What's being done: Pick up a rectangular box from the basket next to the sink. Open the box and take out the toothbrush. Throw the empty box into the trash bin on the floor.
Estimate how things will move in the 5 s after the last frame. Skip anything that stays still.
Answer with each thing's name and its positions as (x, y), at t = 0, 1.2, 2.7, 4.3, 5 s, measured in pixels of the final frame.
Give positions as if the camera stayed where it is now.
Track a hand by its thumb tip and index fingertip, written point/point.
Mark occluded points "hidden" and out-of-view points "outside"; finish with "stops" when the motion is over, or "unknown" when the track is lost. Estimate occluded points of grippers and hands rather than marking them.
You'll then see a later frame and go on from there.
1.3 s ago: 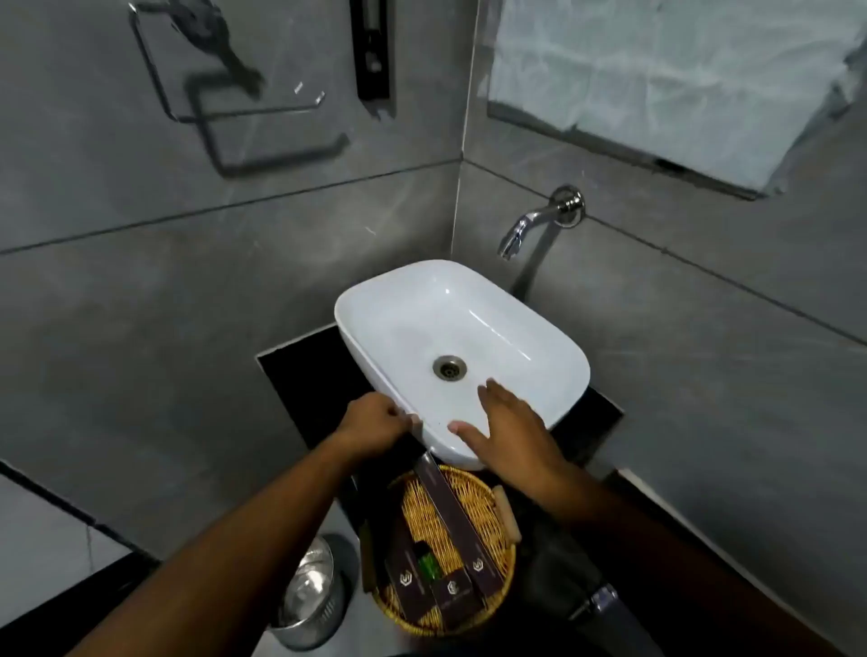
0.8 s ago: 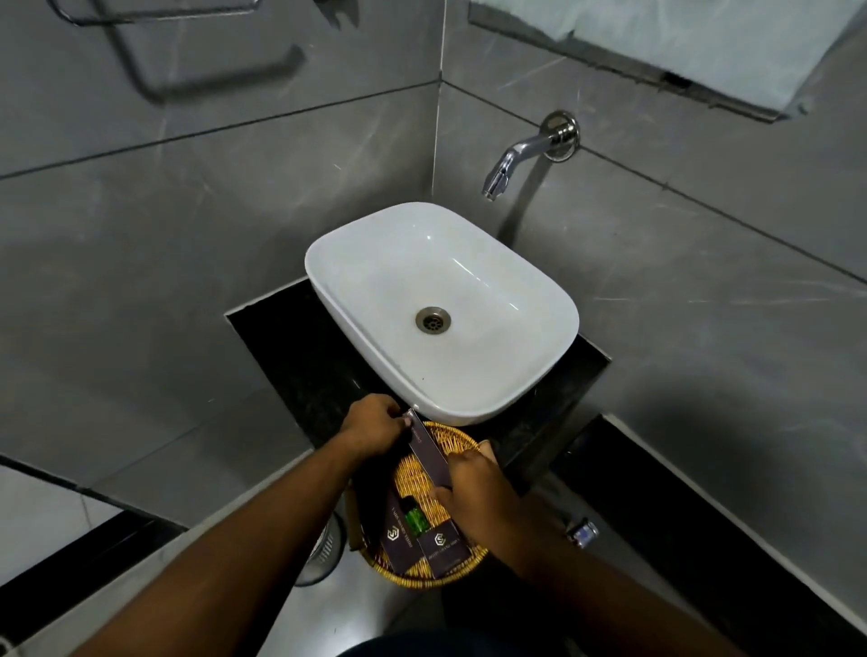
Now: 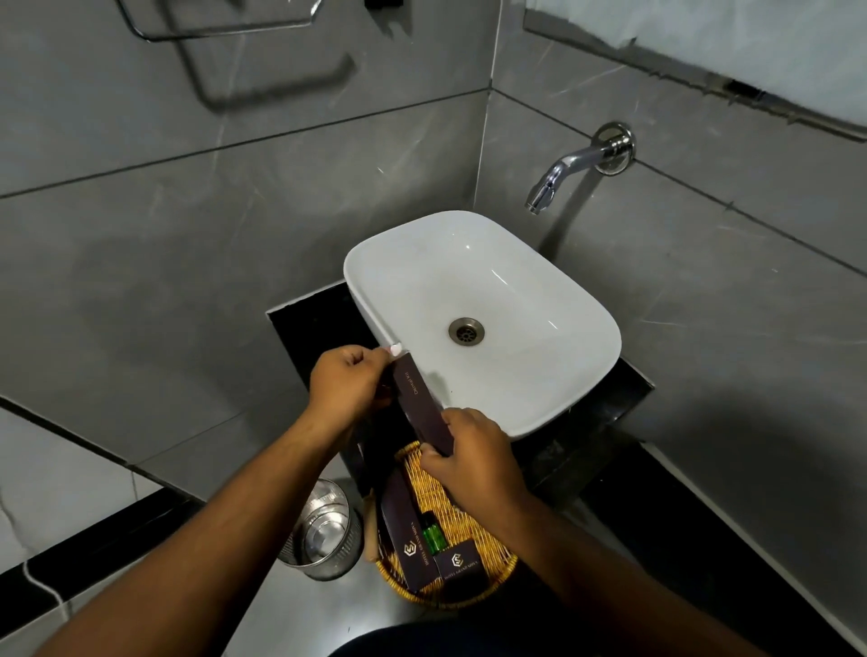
long dark brown toothbrush box: (423, 404) (422, 401) (387, 342) (274, 459) (280, 455)
white toothbrush: hidden hidden hidden (412, 459) (423, 475)
left hand: (389, 348)/(389, 372) (424, 356)/(435, 344) (369, 338)/(366, 326) (273, 469)/(279, 464) (278, 474)/(280, 466)
right hand: (420, 441)/(436, 421) (433, 304)/(414, 296) (442, 351)/(421, 383) (417, 455)/(406, 433) (401, 493)/(416, 480)

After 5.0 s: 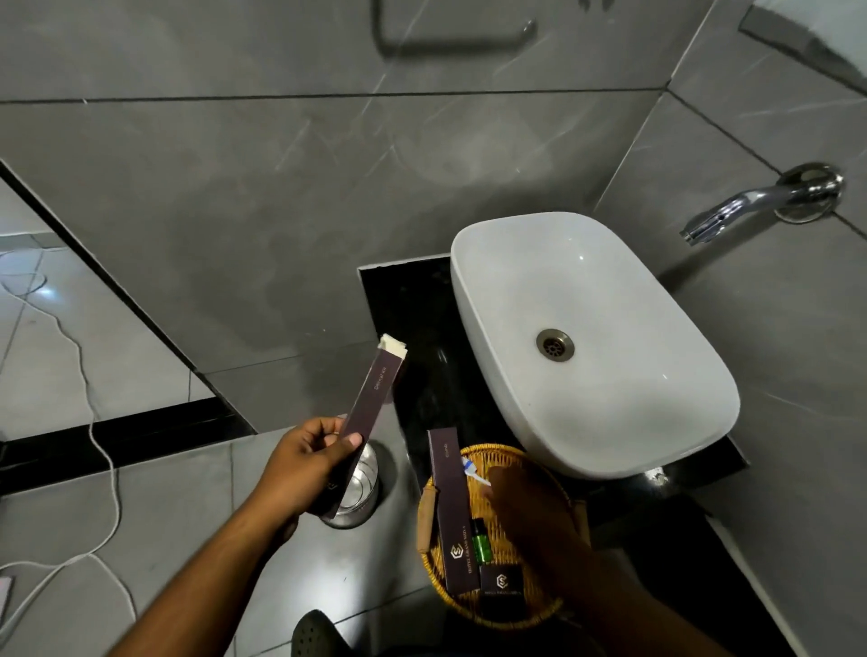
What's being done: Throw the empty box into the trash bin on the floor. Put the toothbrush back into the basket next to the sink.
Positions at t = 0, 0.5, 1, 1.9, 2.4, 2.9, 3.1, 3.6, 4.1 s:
long dark brown toothbrush box: (362, 423) (318, 434) (333, 476) (358, 484) stops
white toothbrush: (481, 480) hidden hidden (518, 538) stops
small toothpaste tube: hidden hidden hidden hidden hidden (541, 543) (522, 517) (506, 523) (499, 519)
left hand: (357, 441)/(359, 433) (319, 448)/(313, 450) (335, 485)/(329, 482) (449, 528)/(458, 517) (445, 518)/(454, 512) (546, 536)/(547, 543) (522, 524)/(517, 526) (496, 513)/(498, 514) (482, 487)/(481, 490)

